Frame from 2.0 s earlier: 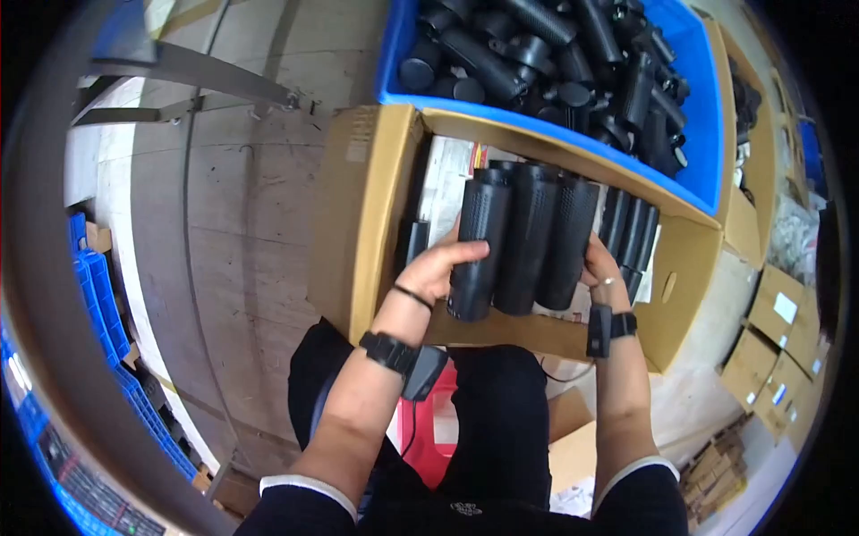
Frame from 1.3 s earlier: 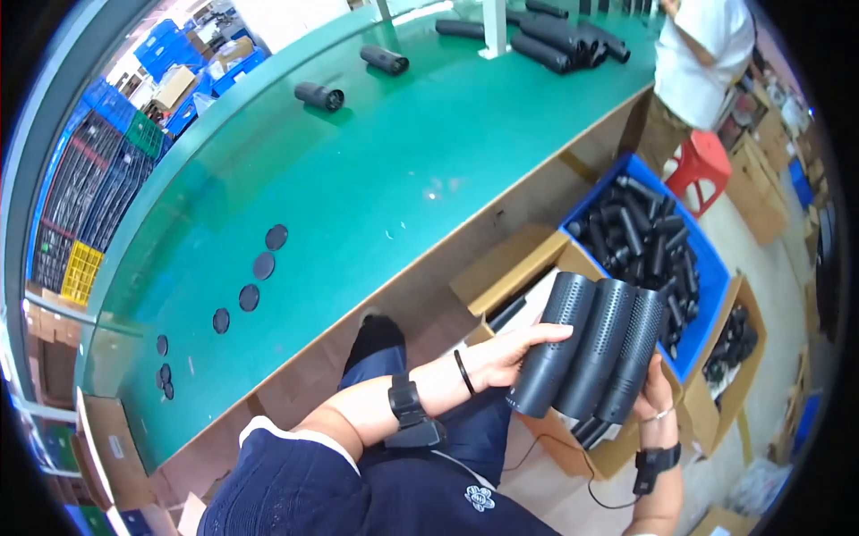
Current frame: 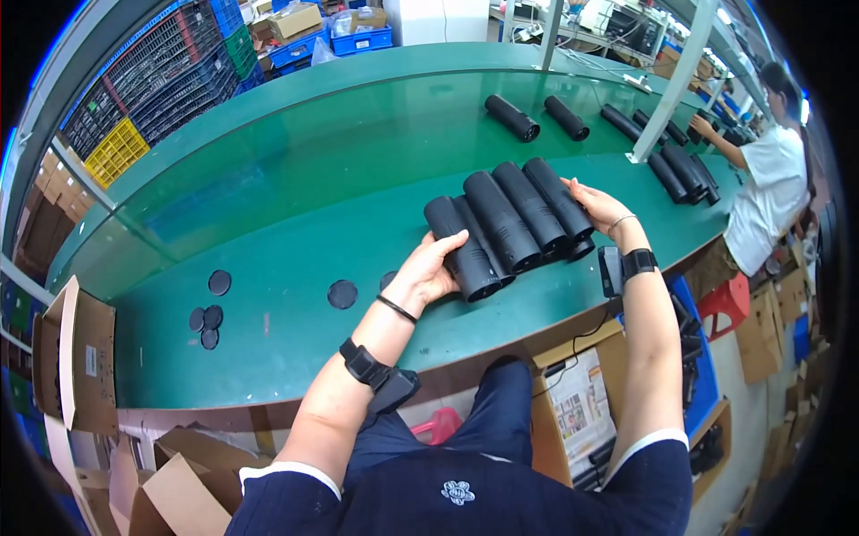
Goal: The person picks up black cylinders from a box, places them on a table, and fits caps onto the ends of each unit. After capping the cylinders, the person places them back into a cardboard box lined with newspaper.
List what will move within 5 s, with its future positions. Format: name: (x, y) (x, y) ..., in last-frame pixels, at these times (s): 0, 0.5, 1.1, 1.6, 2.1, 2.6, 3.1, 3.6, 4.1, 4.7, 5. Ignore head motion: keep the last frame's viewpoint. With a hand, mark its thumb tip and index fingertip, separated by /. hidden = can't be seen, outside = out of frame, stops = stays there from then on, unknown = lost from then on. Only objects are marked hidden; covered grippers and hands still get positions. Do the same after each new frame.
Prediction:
black cylinder: (460, 248) (441, 286) (462, 329) (392, 333) (363, 341) (340, 346) (335, 353) (320, 343) (322, 340) (303, 328) (261, 338)
round black cap: hidden (449, 243) (479, 316) (402, 316) (364, 329) (363, 337) (375, 338) (363, 321) (372, 320) (383, 254) (357, 258)
left hand: (466, 233)/(462, 223) (459, 298)/(441, 243) (480, 358)/(459, 294) (416, 356)/(392, 302) (371, 347)/(360, 308) (365, 370)/(350, 327) (379, 364)/(362, 325) (377, 352)/(349, 310) (387, 345)/(360, 307) (351, 331)/(316, 292) (275, 327)/(251, 295)
right hand: (571, 178)/(560, 184) (595, 191)/(592, 179) (495, 318)/(484, 291) (419, 322)/(404, 289) (375, 336)/(360, 300) (373, 349)/(354, 316) (384, 348)/(360, 321) (370, 331)/(358, 301) (376, 333)/(364, 302) (394, 248)/(378, 239) (360, 254)/(357, 231)

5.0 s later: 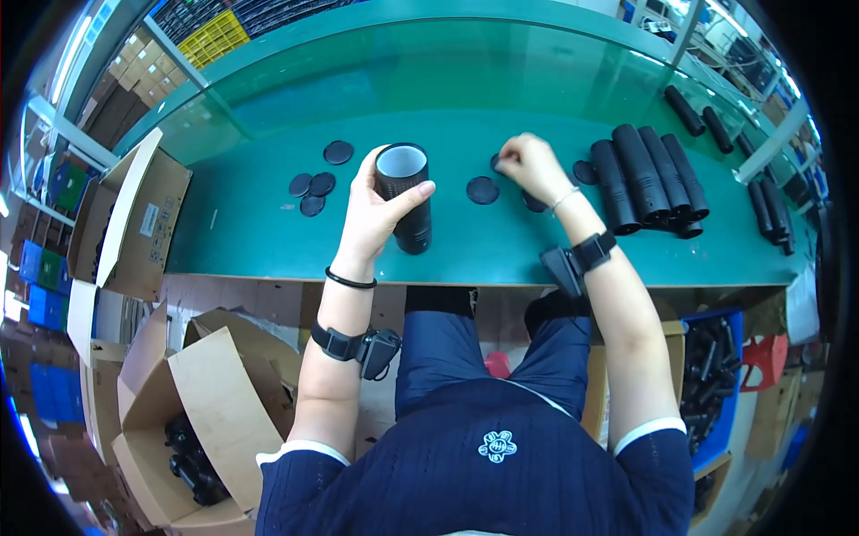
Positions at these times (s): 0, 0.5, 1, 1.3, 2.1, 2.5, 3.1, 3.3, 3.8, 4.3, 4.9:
black cylinder: (407, 197) (456, 220) (497, 204) (499, 204) (490, 215) (491, 213) (494, 214) (491, 213) (489, 215) (486, 218) (494, 211)
round black cap: (482, 190) (505, 174) (562, 167) (546, 188) (537, 204) (530, 203) (525, 208) (521, 207) (515, 209) (508, 212) (501, 210)
left hand: (433, 187)/(407, 153) (483, 242)/(486, 184) (523, 232)/(511, 172) (520, 229)/(508, 170) (547, 236)/(522, 180) (539, 229)/(520, 181) (533, 229)/(520, 184) (531, 227)/(517, 185) (526, 231)/(513, 185) (517, 229)/(508, 188) (524, 233)/(501, 160)
right hand: (505, 159)/(506, 138) (505, 204)/(499, 146) (582, 182)/(556, 132) (545, 218)/(533, 153) (548, 231)/(531, 186) (546, 232)/(521, 187) (542, 234)/(517, 191) (535, 233)/(512, 185) (532, 236)/(509, 190) (522, 235)/(499, 196) (507, 200)/(490, 181)

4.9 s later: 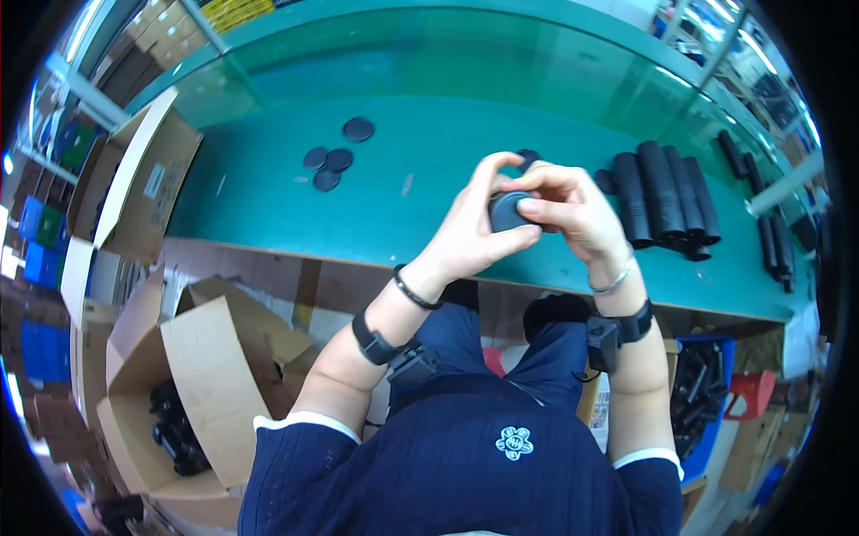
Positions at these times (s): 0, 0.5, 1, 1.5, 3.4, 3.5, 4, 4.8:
black cylinder: (507, 214) (488, 185) (500, 192) (545, 88) (577, 71) stops
black cylinder: hidden hidden hidden hidden (488, 193) (472, 183) (469, 182) (545, 66)
round black cap: (513, 213) (492, 166) (505, 185) hidden hidden hidden hidden hidden
left hand: (533, 238)/(517, 164) (500, 169)/(492, 145) (527, 215)/(492, 141) (453, 129)/(459, 117) (496, 198)/(485, 159) (455, 156)/(469, 138) (468, 164)/(461, 131) (463, 155)/(462, 149)
right hand: (520, 205)/(506, 184) (520, 155)/(501, 148) (535, 177)/(511, 156) (554, 102)/(569, 92) (514, 189)/(499, 167) (501, 179)/(489, 155) (496, 167)/(484, 141) (552, 110)/(568, 80)

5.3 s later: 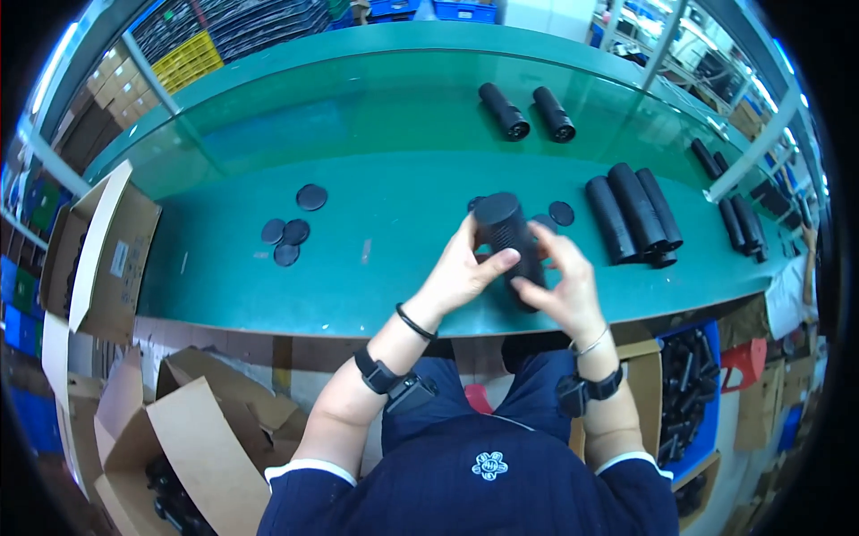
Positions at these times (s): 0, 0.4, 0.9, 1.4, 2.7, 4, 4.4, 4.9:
black cylinder: (510, 249) (469, 278) (448, 269) (438, 255) (461, 255) (498, 106) (512, 109) (512, 109)
left hand: (520, 257)/(496, 203) (482, 302)/(469, 235) (458, 286)/(436, 228) (466, 278)/(444, 209) (486, 261)/(466, 205) (440, 203)/(443, 191) (450, 204)/(451, 193) (503, 262)/(482, 203)
right hand: (523, 281)/(537, 222) (506, 249)/(484, 232) (464, 308)/(457, 251) (446, 279)/(452, 211) (467, 264)/(466, 195) (497, 132)/(510, 108) (613, 182)/(623, 145) (503, 279)/(507, 220)

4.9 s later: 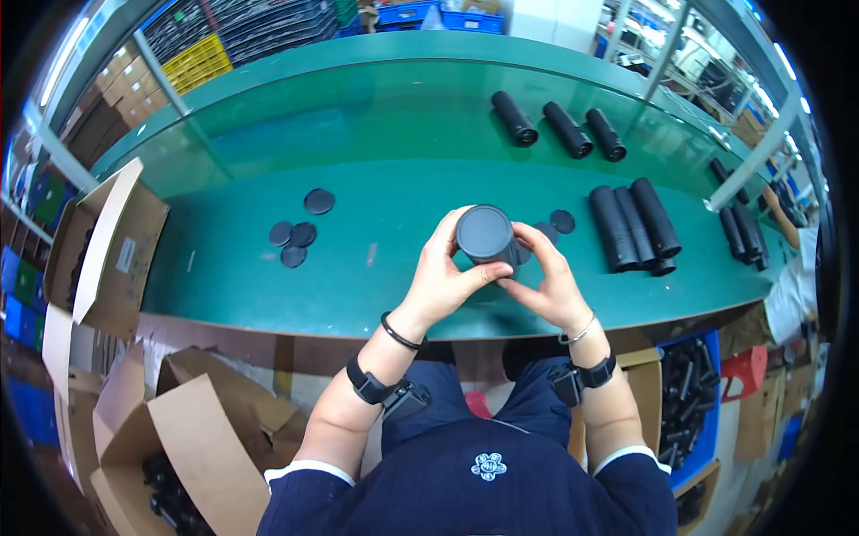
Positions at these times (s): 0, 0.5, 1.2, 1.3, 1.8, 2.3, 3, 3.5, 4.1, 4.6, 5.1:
black cylinder: (490, 239) (452, 266) (445, 243) (448, 245) (462, 244) (470, 235) (445, 261) (429, 259) (434, 229) (412, 244) (478, 283)
round black cap: (485, 214) (485, 214) (485, 214) (485, 214) (485, 214) (485, 214) (485, 214) (485, 214) (485, 214) (480, 208) (514, 242)
round black cap: (483, 230) (452, 267) (438, 220) (445, 223) (466, 227) (489, 227) (503, 257) (493, 265) (564, 246) (572, 241) (572, 241)
left hand: (507, 265)/(487, 209) (471, 291)/(455, 233) (446, 223)/(443, 203) (455, 226)/(445, 206) (490, 261)/(466, 208) (490, 271)/(461, 220) (484, 280)/(482, 231) (465, 282)/(478, 242) (456, 245)/(430, 201) (434, 241)/(415, 206) (499, 301)/(499, 248)
right hand: (506, 282)/(510, 226) (479, 258)/(462, 233) (464, 208)/(457, 198) (469, 214)/(458, 208) (500, 208)/(480, 214) (477, 252)/(480, 201) (509, 269)/(493, 223) (497, 270)/(483, 238) (562, 230)/(554, 224) (487, 192)/(493, 190) (538, 260)/(508, 197)

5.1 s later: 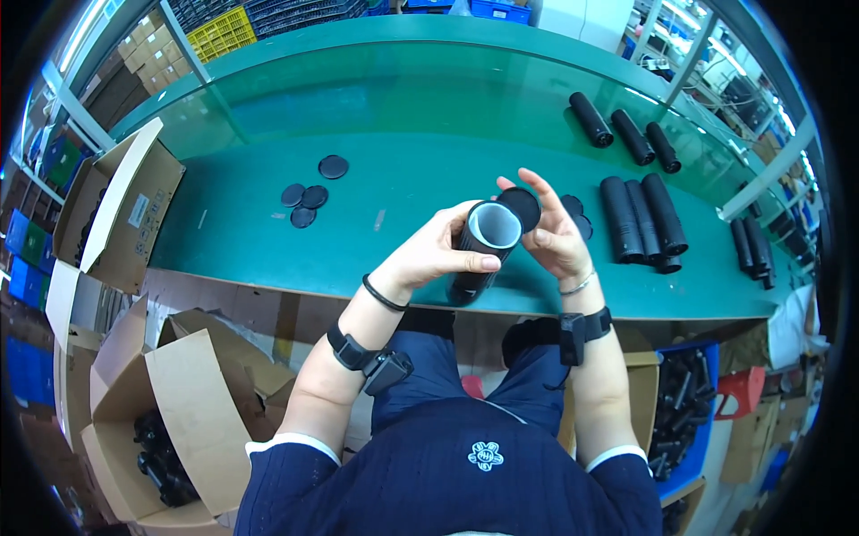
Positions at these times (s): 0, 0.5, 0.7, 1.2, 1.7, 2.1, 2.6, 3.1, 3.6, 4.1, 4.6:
black cylinder: (482, 249) (479, 229) (480, 228) (474, 226) (474, 227) (472, 226) (467, 228) (468, 229) (462, 231) (493, 150) (564, 109)
round black cap: (519, 209) (510, 228) (503, 228) (493, 223) (494, 221) (491, 221) (481, 223) (470, 232) (455, 224) hidden hidden
left hand: (501, 267)/(505, 218) (507, 260)/(500, 202) (508, 253)/(503, 197) (522, 250)/(503, 199) (520, 242)/(503, 200) (517, 240)/(499, 199) (511, 242)/(497, 200) (496, 238)/(486, 194) (492, 249)/(471, 179) (419, 156)/(427, 150) (462, 190)/(462, 176)
right hand: (542, 232)/(519, 172) (519, 255)/(515, 194) (518, 251)/(513, 199) (522, 243)/(512, 199) (522, 244)/(513, 203) (520, 247)/(510, 203) (520, 247)/(503, 204) (502, 221)/(492, 196) (481, 217)/(466, 202) (513, 190)/(521, 150) (577, 129)/(590, 105)

